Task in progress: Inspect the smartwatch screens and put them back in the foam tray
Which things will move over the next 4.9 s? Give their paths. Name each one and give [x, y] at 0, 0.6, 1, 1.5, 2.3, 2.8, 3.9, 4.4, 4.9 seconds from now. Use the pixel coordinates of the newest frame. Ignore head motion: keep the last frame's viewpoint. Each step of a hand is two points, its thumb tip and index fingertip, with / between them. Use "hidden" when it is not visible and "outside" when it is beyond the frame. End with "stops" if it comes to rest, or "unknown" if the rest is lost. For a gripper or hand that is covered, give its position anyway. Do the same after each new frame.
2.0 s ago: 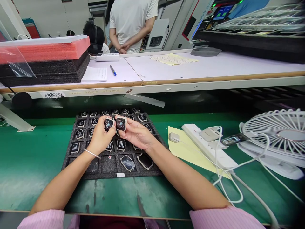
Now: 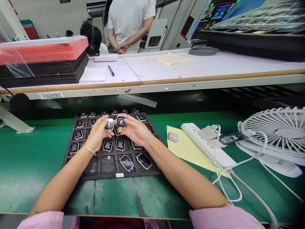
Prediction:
square smartwatch with silver case: [110, 125] [110, 123] [111, 124] [111, 124] [113, 125] [113, 126] [111, 122] [109, 127] [103, 135]
square smartwatch with silver case: [121, 122] [121, 122] [121, 124] [121, 123] [123, 124] [123, 124] [122, 123] [126, 166] [153, 180]
left hand: [110, 118]/[109, 117] [112, 126]/[110, 116] [113, 127]/[110, 119] [113, 126]/[110, 119] [113, 125]/[112, 120] [113, 127]/[112, 120] [118, 132]/[115, 118] unknown
right hand: [122, 119]/[119, 116] [121, 125]/[119, 116] [120, 126]/[118, 118] [119, 128]/[118, 118] [121, 122]/[119, 119] [119, 127]/[119, 120] [120, 127]/[119, 118] [130, 185]/[113, 153] [155, 177]/[126, 141]

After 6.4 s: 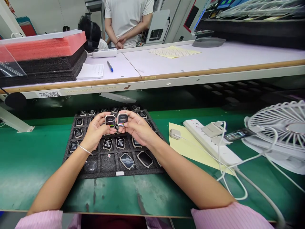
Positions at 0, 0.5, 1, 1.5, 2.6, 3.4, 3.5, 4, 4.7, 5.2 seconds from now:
square smartwatch with silver case: [110, 121] [110, 120] [110, 121] [110, 121] [112, 122] [112, 122] [112, 122] [109, 115] outside [110, 104]
square smartwatch with silver case: [122, 119] [122, 119] [122, 120] [121, 120] [123, 120] [123, 120] [123, 120] [122, 113] hidden [128, 102]
left hand: [112, 126]/[110, 114] [112, 126]/[110, 114] [112, 126]/[110, 114] [113, 128]/[110, 114] [112, 126]/[111, 113] [111, 125]/[112, 115] [111, 125]/[112, 115] [109, 121]/[109, 104] [120, 13]/outside [118, 113]/[110, 88]
right hand: [123, 125]/[120, 114] [123, 126]/[119, 114] [123, 126]/[119, 114] [122, 127]/[119, 115] [122, 125]/[119, 114] [120, 126]/[119, 115] [121, 125]/[119, 114] [123, 107]/[118, 105] unknown

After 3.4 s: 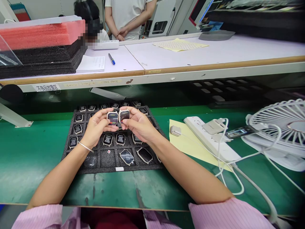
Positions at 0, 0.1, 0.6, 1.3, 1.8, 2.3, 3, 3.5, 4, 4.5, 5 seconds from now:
square smartwatch with silver case: [112, 118] [112, 118] [110, 110] outside [111, 98] [109, 122] [111, 122] [110, 121] [110, 122] [111, 124] [80, 149]
square smartwatch with silver case: [124, 116] [124, 116] [123, 109] hidden [130, 95] [119, 121] [121, 120] [121, 120] [121, 122] [122, 122] [100, 149]
left hand: [111, 121]/[113, 110] [111, 120]/[113, 110] [110, 116]/[110, 99] unknown
right hand: [121, 122]/[120, 110] [122, 121]/[120, 110] [125, 102]/[120, 100] unknown

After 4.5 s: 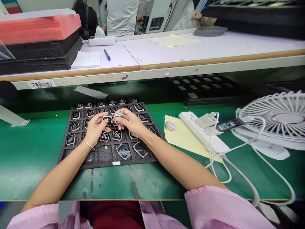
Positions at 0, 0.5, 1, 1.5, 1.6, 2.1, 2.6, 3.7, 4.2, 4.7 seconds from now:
square smartwatch with silver case: [107, 121] [78, 146] [70, 157] stops
square smartwatch with silver case: [118, 118] [97, 145] [86, 155] stops
square smartwatch with silver case: [123, 151] [124, 152] [124, 152] [125, 153] [128, 157] [107, 133] [110, 140] stops
square smartwatch with silver case: [141, 149] [141, 149] [141, 149] [137, 149] [139, 151] [122, 138] [123, 144] stops
left hand: [110, 120]/[107, 114] [78, 156]/[77, 141] [74, 160]/[74, 144] [127, 157]/[122, 151] [126, 159]/[125, 156] [115, 136]/[112, 129] [114, 143]/[112, 133] [116, 143]/[114, 134] stops
right hand: [114, 119]/[115, 114] [96, 155]/[91, 139] [97, 156]/[94, 141] [136, 151]/[140, 150] [137, 153]/[139, 153] [127, 138]/[119, 129] [128, 147]/[118, 136] stops

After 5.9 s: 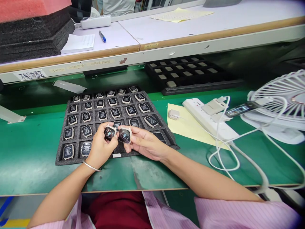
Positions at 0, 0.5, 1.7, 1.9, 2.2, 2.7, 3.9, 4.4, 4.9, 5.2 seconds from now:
square smartwatch with silver case: [110, 132] [111, 129] [116, 135] [116, 135] [117, 133] [118, 136] [117, 135] hidden [89, 172] [111, 129]
square smartwatch with silver case: [124, 135] [129, 128] [130, 133] [130, 133] [130, 132] [132, 133] [131, 133] [126, 129] hidden [135, 125]
left hand: [116, 134]/[113, 126] [116, 130]/[110, 120] [119, 135]/[116, 127] stops
right hand: [130, 138]/[119, 129] [133, 126]/[124, 120] [127, 135]/[124, 127] [128, 136]/[124, 127] [127, 138]/[126, 126] [129, 133]/[127, 128] [129, 136]/[126, 127] [128, 139]/[123, 121] unknown

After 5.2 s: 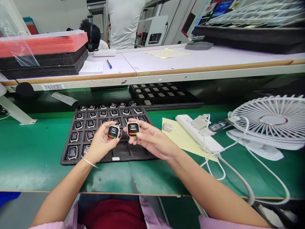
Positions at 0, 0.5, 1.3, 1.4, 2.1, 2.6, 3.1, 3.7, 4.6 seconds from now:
square smartwatch with silver case: [113, 132] [116, 138] [117, 138] stops
square smartwatch with silver case: [133, 129] [130, 137] [132, 136] [131, 136] [131, 137] [131, 137] [131, 137] [133, 138] [133, 138]
left hand: [123, 140]/[116, 124] [124, 145]/[117, 131] [120, 142]/[117, 133] stops
right hand: [135, 136]/[128, 123] [132, 139]/[126, 131] [132, 142]/[129, 131] [132, 141]/[128, 130] [132, 141]/[128, 131] [132, 142]/[128, 131] [132, 143]/[128, 131] [132, 143]/[129, 133] [132, 143]/[129, 134]

